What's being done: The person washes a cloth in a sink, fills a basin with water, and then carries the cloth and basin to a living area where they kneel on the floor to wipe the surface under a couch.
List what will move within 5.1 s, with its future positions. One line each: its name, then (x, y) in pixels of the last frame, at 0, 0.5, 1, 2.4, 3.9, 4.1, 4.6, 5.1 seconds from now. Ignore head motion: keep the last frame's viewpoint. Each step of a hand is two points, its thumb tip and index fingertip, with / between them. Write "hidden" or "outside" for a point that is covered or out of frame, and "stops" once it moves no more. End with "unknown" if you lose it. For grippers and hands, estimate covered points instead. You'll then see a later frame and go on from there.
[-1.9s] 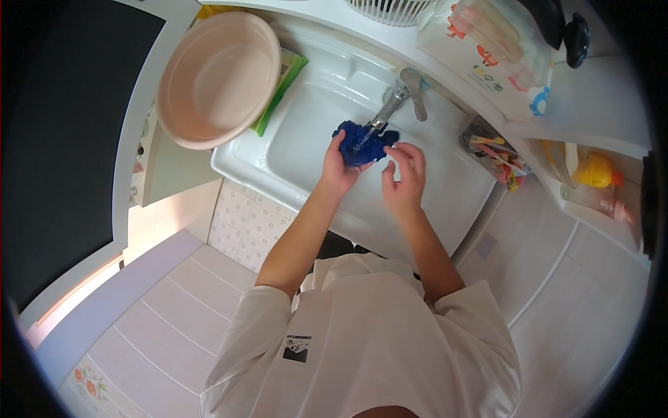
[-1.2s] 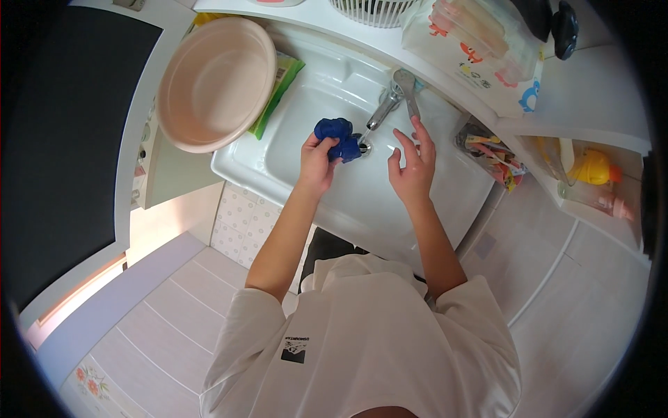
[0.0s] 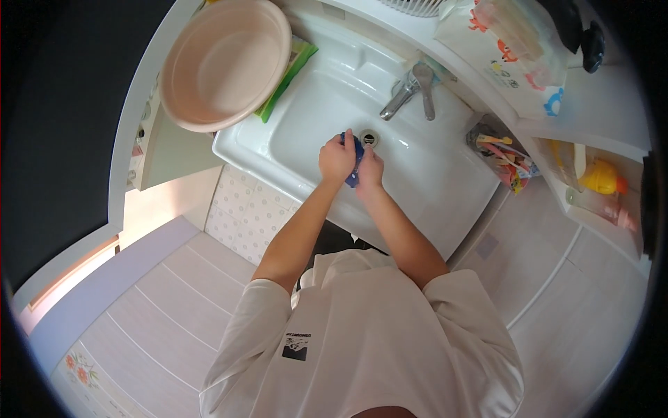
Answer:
blue cloth: (356, 159) (362, 151) (356, 149) (341, 145) (361, 155) (358, 144) (357, 156) (351, 153)
left hand: (350, 131)/(348, 146) (329, 140)/(335, 146) (307, 142)/(308, 143) (310, 137)/(314, 126) (264, 138)/(259, 138) (268, 136)/(264, 139) (258, 162)/(258, 162) (255, 154)/(259, 131)
right hand: (369, 144)/(354, 148) (376, 149)/(378, 136) (400, 156)/(393, 132) (364, 176)/(366, 163) (449, 150)/(447, 146) (452, 144)/(449, 139) (463, 141)/(462, 135) (457, 145)/(456, 140)

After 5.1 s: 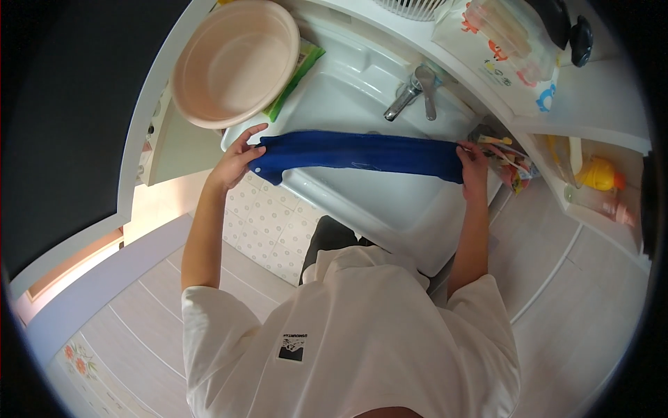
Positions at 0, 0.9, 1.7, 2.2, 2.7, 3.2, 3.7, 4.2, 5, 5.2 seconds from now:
blue cloth: (357, 152) (325, 163) (324, 179) (304, 170) (279, 164) (263, 163) (289, 136) (351, 159) (343, 159) (335, 154)
left hand: (265, 150)/(269, 128) (304, 171)/(322, 136) (328, 179)/(305, 177) (311, 139)/(313, 162) (233, 107)/(264, 149) (186, 106)/(239, 152) (234, 78)/(267, 93) (341, 162)/(329, 173) (337, 162)/(341, 163) (312, 160)/(315, 164)
right hand: (460, 147)/(459, 142) (316, 173)/(323, 128) (320, 199)/(322, 187) (320, 175)/(323, 161) (345, 172)/(337, 162) (354, 167)/(353, 156) (360, 175)/(369, 179) (359, 169)/(371, 175) (351, 162)/(352, 138) (356, 160)/(353, 146)

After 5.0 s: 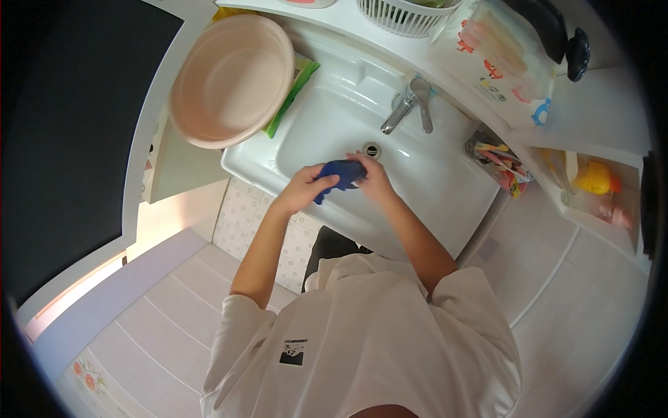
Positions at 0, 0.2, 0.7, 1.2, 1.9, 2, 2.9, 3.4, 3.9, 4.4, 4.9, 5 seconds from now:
blue cloth: (341, 173) (334, 168) (301, 167) (263, 188) (272, 179) (275, 177) (235, 188) (252, 181) (269, 176) (281, 181) stops
left hand: (336, 178)/(340, 178) (311, 176)/(314, 179) (304, 167)/(305, 163) (253, 188)/(268, 185) (254, 178)/(279, 176) (257, 176)/(282, 175) (216, 192)/(241, 174) (234, 184)/(259, 169) (249, 176)/(276, 165) (262, 179)/(289, 169) stops
right hand: (350, 176)/(350, 152) (355, 173)/(351, 159) (312, 167)/(314, 143) (273, 92)/(285, 89) (330, 145)/(313, 139) (340, 144)/(317, 138) (326, 111)/(306, 113) (367, 146)/(363, 146) (414, 124)/(432, 95) (425, 110)/(420, 88) stops

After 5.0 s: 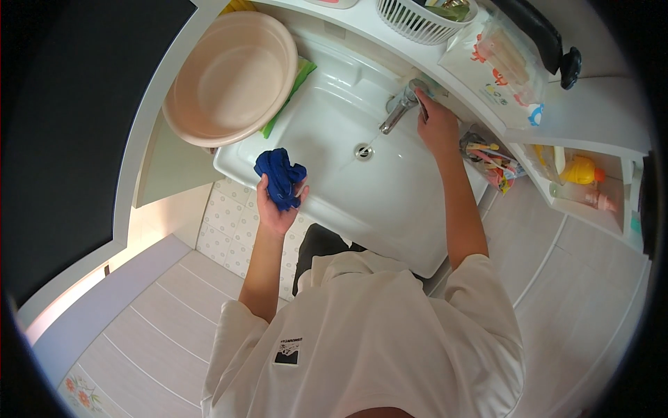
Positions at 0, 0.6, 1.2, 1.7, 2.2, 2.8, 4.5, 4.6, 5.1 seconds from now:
blue cloth: (280, 177) (273, 189) (271, 203) (276, 201) (279, 196) (278, 195) (195, 146) (195, 150) (215, 172)
pink plastic basin: (231, 78) (231, 78) (231, 78) (231, 78) (231, 78) (231, 78) (240, 93) (238, 97) (266, 114)
left hand: (261, 174)/(287, 166) (254, 189)/(279, 180) (252, 204)/(274, 192) (257, 203)/(280, 192) (262, 197)/(282, 185) (262, 195)/(282, 184) (185, 140)/(191, 137) (189, 143)/(193, 142) (210, 169)/(214, 162)
right hand: (421, 112)/(417, 88) (341, 141)/(338, 144) (335, 120)/(334, 125) (343, 119)/(337, 127) (346, 129)/(350, 127) (353, 148)/(351, 146) (354, 152)/(354, 148) (349, 151)/(346, 146) (364, 141)/(359, 138)

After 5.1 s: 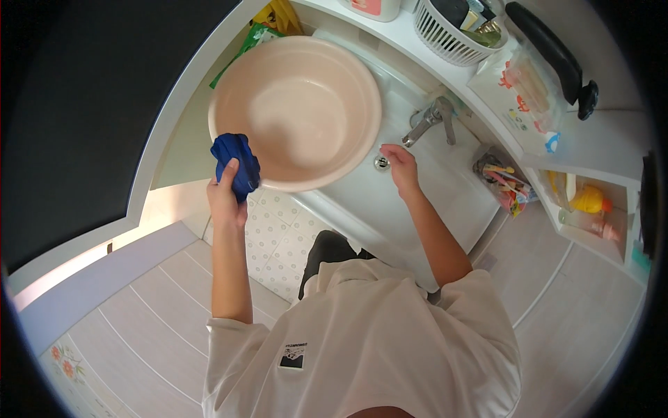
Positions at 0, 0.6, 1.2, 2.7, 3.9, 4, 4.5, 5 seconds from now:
blue cloth: (238, 164) (270, 185) (281, 183) (294, 142) (367, 91) (365, 91) (291, 123) (293, 152)
pink plastic basin: (295, 114) (331, 157) (347, 188) (357, 197) (367, 177) (366, 177) (362, 181) (372, 171)
left hand: (234, 160)/(238, 154) (272, 184)/(274, 181) (282, 181)/(284, 179) (288, 133)/(293, 131) (370, 75)/(373, 78) (368, 75)/(370, 78) (281, 109)/(291, 106) (292, 144)/(299, 138)
right hand: (385, 152)/(381, 148) (413, 160)/(407, 146) (416, 187)/(413, 171) (411, 213)/(408, 200) (379, 215)/(382, 217) (376, 217)/(379, 217) (408, 201)/(405, 198) (420, 196)/(432, 184)

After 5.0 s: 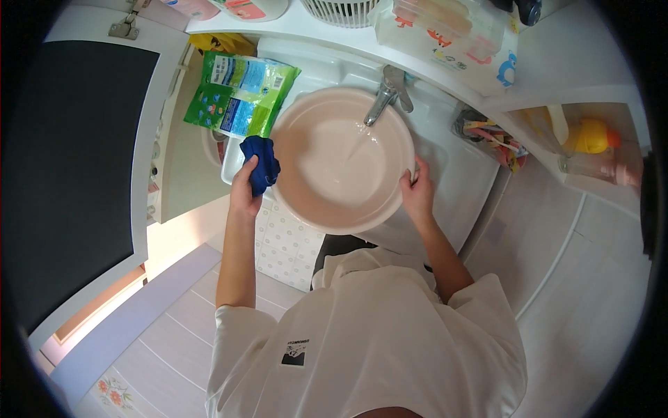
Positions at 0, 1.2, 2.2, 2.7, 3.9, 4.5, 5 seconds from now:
blue cloth: (260, 163) (261, 155) (407, 199) (401, 179) (283, 127) (343, 164) (384, 174)
left hand: (255, 156)/(265, 148) (253, 155)/(264, 144) (407, 205)/(408, 199) (401, 182)/(402, 177) (278, 130)/(296, 123) (335, 171)/(361, 157) (375, 171)/(397, 174)
right hand: (405, 173)/(415, 157) (405, 169)/(417, 155) (422, 225)/(442, 209) (411, 227)/(416, 211) (384, 146)/(369, 138) (435, 200)/(424, 181) (445, 213)/(434, 191)

